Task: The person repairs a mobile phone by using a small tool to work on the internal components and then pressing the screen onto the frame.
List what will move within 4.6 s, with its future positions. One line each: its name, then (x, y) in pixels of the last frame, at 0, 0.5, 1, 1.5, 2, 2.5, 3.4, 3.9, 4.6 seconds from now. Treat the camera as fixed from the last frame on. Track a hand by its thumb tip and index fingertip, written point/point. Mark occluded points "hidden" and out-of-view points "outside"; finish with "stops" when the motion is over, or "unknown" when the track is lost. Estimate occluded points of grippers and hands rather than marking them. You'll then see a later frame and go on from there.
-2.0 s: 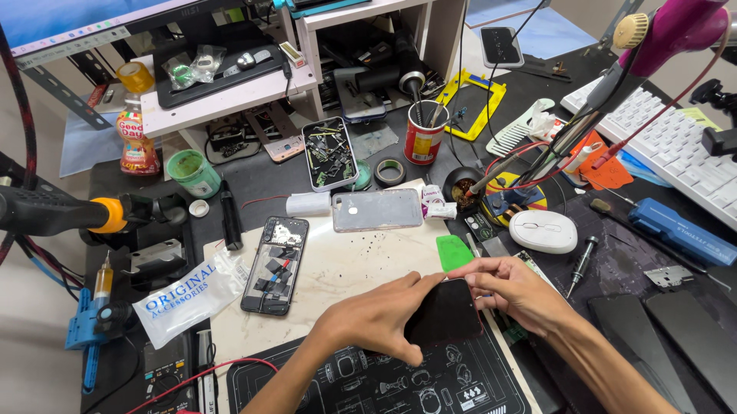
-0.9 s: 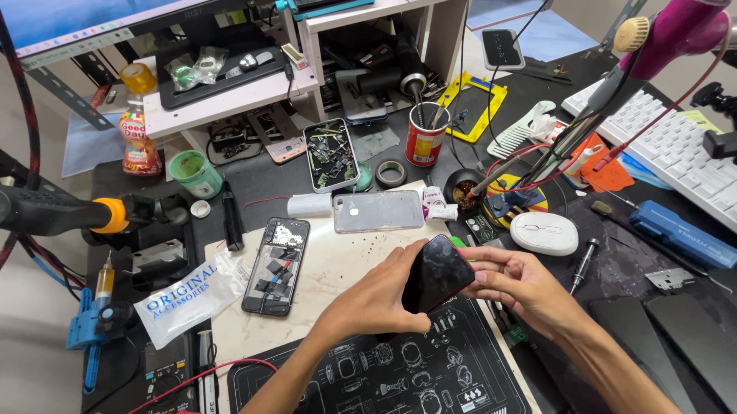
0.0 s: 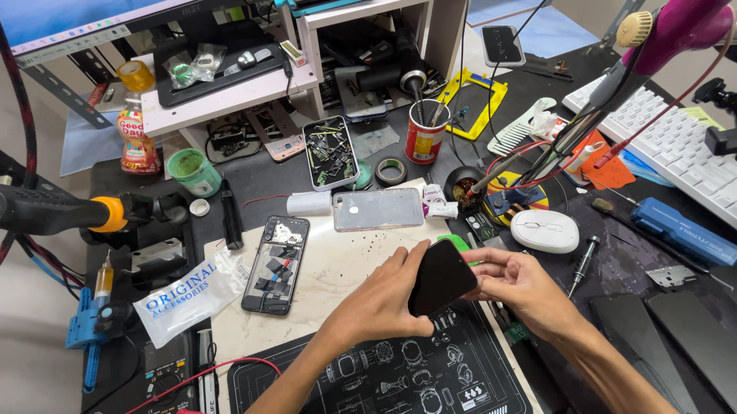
pink phone frame with black screen: (440, 279) (424, 300) (422, 309) (431, 296) (422, 297) (436, 310) (437, 314) stops
small black and silver screwdriver: (584, 263) (584, 263) (584, 263) (584, 263) (618, 228) (519, 282) stops
left hand: (425, 330)/(421, 241) (393, 300)/(474, 278) (381, 301)/(479, 298) (416, 278)/(476, 303) (423, 291)/(448, 292) (440, 291)/(459, 319) (441, 295)/(464, 325) (441, 297)/(463, 328) (440, 297)/(461, 330)
right hand: (471, 278)/(456, 261) (504, 262)/(480, 248) (496, 275)/(478, 261) (580, 267)/(619, 290) (602, 237)/(598, 236) (499, 292)/(502, 275) (487, 284)/(497, 270) (486, 285)/(498, 272) (487, 291)/(501, 274)

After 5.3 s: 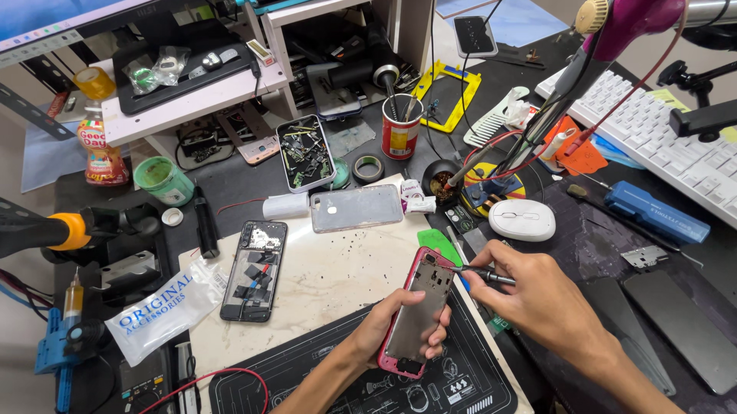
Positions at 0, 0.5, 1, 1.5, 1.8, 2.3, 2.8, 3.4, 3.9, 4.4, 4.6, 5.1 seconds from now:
left hand: (419, 292)/(441, 323) (425, 295)/(443, 325) (422, 296)/(444, 325) (425, 295)/(443, 324) (422, 294)/(442, 323) (421, 293)/(442, 322) (423, 294)/(443, 323) (431, 298)/(440, 319) (437, 302)/(443, 319) (436, 303)/(442, 316) stops
right hand: (464, 278)/(475, 265) (472, 269)/(486, 274) (470, 269)/(488, 277) (471, 267)/(484, 272) (468, 269)/(486, 275) (469, 268)/(485, 275) (466, 273)/(481, 271) (467, 287)/(488, 271) (459, 295)/(483, 256) (480, 274)/(477, 272) (467, 289)/(482, 260) (463, 285)/(469, 273)

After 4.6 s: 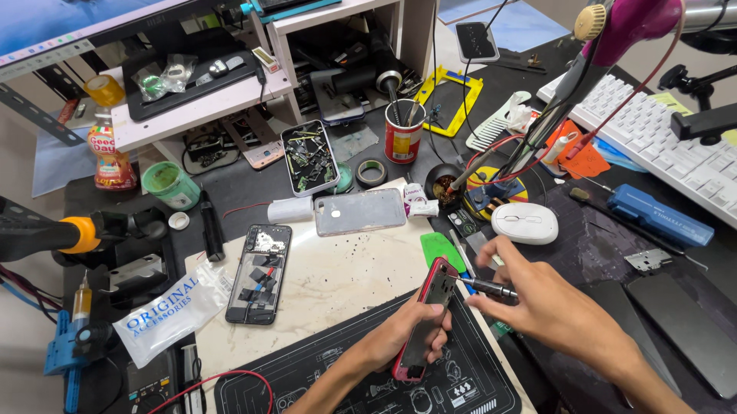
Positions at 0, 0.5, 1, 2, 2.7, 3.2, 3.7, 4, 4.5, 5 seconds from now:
pink phone frame with black screen: (425, 320) (423, 320) (420, 316) (422, 324) (423, 320) (417, 313) (408, 296) (396, 289) (398, 291) (402, 291)
small black and silver screwdriver: (487, 287) (489, 285) (530, 269) hidden (560, 251) (576, 236) (554, 244) stops
left hand: (438, 306)/(444, 320) (432, 304)/(441, 317) (427, 297)/(443, 327) (429, 305)/(445, 334) (430, 301)/(446, 331) (413, 286)/(449, 311) (395, 271)/(425, 278) (388, 272)/(386, 250) (395, 276)/(390, 251) (393, 276)/(395, 253)
right hand: (469, 293)/(483, 263) (464, 288)/(471, 277) (512, 275)/(511, 261) (541, 290)/(566, 279) (551, 262)/(553, 253) (567, 231)/(585, 199) (505, 252)/(512, 236) (398, 370)/(408, 289) (405, 361)/(408, 289) (405, 361)/(408, 290)

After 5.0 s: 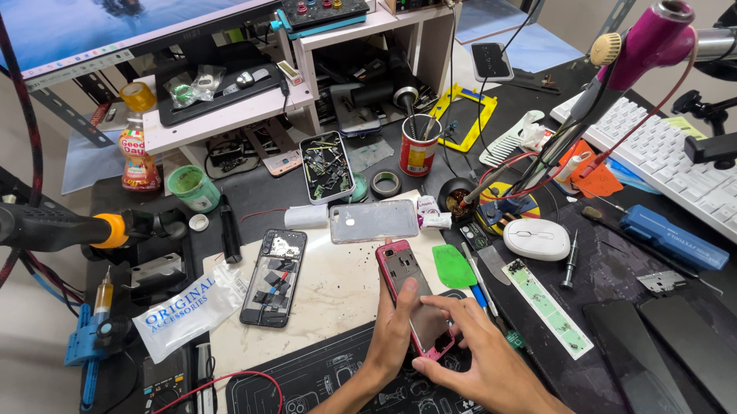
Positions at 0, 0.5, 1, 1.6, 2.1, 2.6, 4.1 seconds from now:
pink phone frame with black screen: (416, 300) (418, 298) (421, 298) (413, 301) (417, 299) (415, 297) (456, 324)
left hand: (407, 284)/(409, 262) (403, 280)/(399, 254) (403, 278)/(396, 248) (387, 280)/(416, 274) (387, 279)/(398, 255) (385, 274)/(411, 261) (472, 367)/(466, 283)
right hand: (417, 369)/(422, 298) (429, 362)/(426, 292) (438, 359)/(431, 291) (416, 372)/(418, 294) (425, 362)/(426, 295) (428, 358)/(426, 295) (497, 299)/(478, 292)

